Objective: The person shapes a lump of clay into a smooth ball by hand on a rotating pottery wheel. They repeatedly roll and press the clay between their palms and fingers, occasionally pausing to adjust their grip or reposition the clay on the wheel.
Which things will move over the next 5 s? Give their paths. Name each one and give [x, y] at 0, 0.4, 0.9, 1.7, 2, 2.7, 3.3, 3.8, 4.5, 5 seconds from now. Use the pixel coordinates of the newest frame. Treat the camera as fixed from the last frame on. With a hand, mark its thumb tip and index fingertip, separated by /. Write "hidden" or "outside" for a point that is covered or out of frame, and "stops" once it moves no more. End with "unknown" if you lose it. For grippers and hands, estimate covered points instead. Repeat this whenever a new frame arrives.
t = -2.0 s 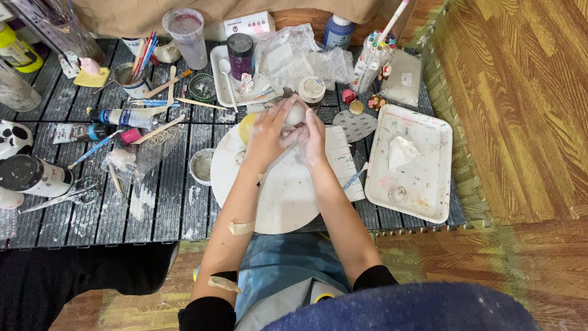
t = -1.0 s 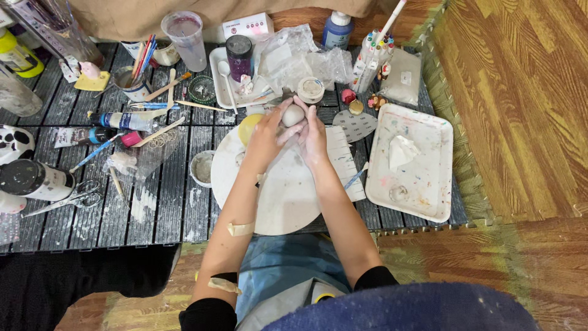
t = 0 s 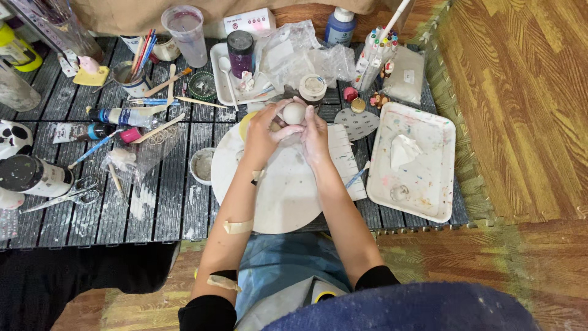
smooth gray clay ball: [293, 113] [283, 115] [285, 119] [299, 132] [298, 131] [320, 144] [306, 156] [292, 155] [295, 146] [290, 149]
left hand: [302, 131]/[289, 101] [280, 111]/[281, 103] [280, 112]/[280, 104] [313, 142]/[299, 115] [318, 153]/[310, 118] [250, 159]/[234, 132] [250, 180]/[230, 157] [251, 179]/[229, 157] [254, 181]/[228, 154] [252, 175]/[238, 151]
right hand: [311, 106]/[295, 98] [308, 109]/[292, 106] [283, 125]/[282, 102] [321, 113]/[300, 102] [331, 116]/[290, 118] [315, 145]/[317, 131] [291, 162]/[298, 141] [280, 161]/[284, 144] [287, 156]/[290, 130] [255, 168]/[245, 148]

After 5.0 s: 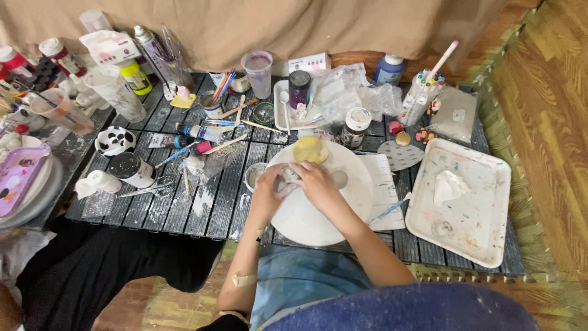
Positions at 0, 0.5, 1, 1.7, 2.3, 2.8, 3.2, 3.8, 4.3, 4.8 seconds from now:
rough gray clay lump: [288, 177] [290, 178] [308, 175] [292, 186] [291, 196] [303, 195] [291, 193] [286, 201] [298, 180] [285, 186]
small white cup of clay slip: [256, 177] [256, 177] [256, 177] [256, 169] [228, 180] stops
left hand: [295, 187]/[286, 165] [297, 188]/[287, 168] [314, 203]/[298, 165] [270, 181]/[247, 153] [248, 184]/[208, 169] [240, 196]/[213, 175] [269, 204]/[258, 184] [278, 208]/[272, 197] [299, 193]/[285, 167] [289, 197]/[285, 170]
right hand: [297, 183]/[292, 164] [293, 190]/[294, 164] [310, 156]/[308, 157] [291, 198]/[296, 188] [275, 201]/[287, 204] [285, 210]/[292, 203] [285, 205]/[280, 186] [278, 203]/[283, 198] [311, 172]/[301, 160] [288, 191]/[280, 170]

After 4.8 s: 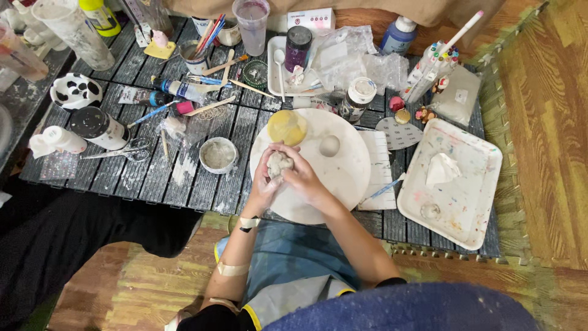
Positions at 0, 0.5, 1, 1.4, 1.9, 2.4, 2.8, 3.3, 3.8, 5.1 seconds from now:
rough gray clay lump: [279, 165] [282, 165] [280, 168] [287, 163] [285, 164] [282, 165] [285, 160] [281, 159] [266, 157] [278, 154]
left hand: [283, 177]/[279, 147] [279, 173]/[276, 148] [273, 170]/[277, 151] [292, 176]/[282, 143] [287, 177]/[283, 147] [277, 167]/[280, 149] [281, 166]/[281, 147] [283, 165]/[271, 141] [262, 157]/[261, 153] [280, 162]/[269, 155]
right hand: [283, 170]/[274, 147] [286, 168]/[278, 149] [281, 174]/[277, 156] [292, 161]/[288, 151] [290, 163]/[286, 148] [291, 167]/[285, 148] [285, 173]/[291, 139] [281, 170]/[293, 148] [273, 178]/[279, 147] [286, 159]/[283, 142]

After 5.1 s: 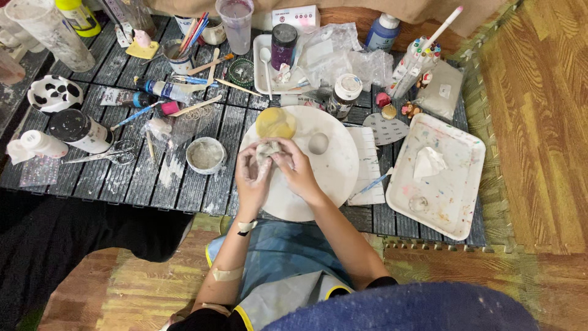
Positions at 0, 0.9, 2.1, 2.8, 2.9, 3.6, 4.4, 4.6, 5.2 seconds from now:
rough gray clay lump: [266, 152] [263, 150] [269, 161] [283, 152] [283, 151] [280, 157] [282, 158] [281, 157] [272, 152]
left hand: [268, 161]/[257, 153] [264, 158]/[257, 154] [263, 164]/[268, 168] [292, 174]/[285, 159] [292, 174]/[280, 158] [275, 164]/[269, 164] [274, 165]/[272, 160] [270, 164]/[271, 161] [264, 161]/[256, 146]
right hand: [274, 157]/[271, 140] [274, 157]/[273, 141] [279, 161]/[271, 150] [284, 151]/[281, 138] [284, 151]/[279, 139] [277, 159]/[279, 144] [294, 145]/[288, 142] [293, 144]/[286, 141] [285, 149]/[289, 140]

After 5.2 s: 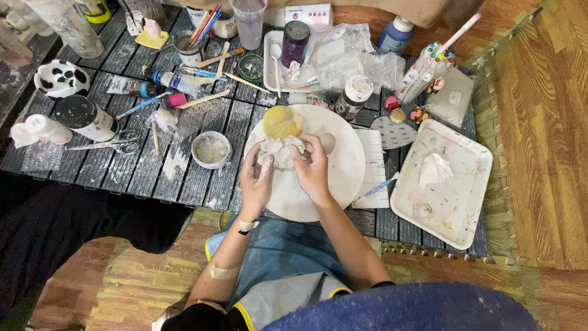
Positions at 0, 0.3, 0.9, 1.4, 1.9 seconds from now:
rough gray clay lump: [280, 152] [284, 156] [286, 159] [275, 159] [283, 164]
left hand: [271, 160]/[264, 145] [275, 163]/[270, 147] [277, 165]/[276, 150] [269, 162]/[262, 146] [280, 170]/[274, 155]
right hand: [293, 149]/[298, 140] [293, 149]/[294, 142] [285, 158]/[291, 148] stops

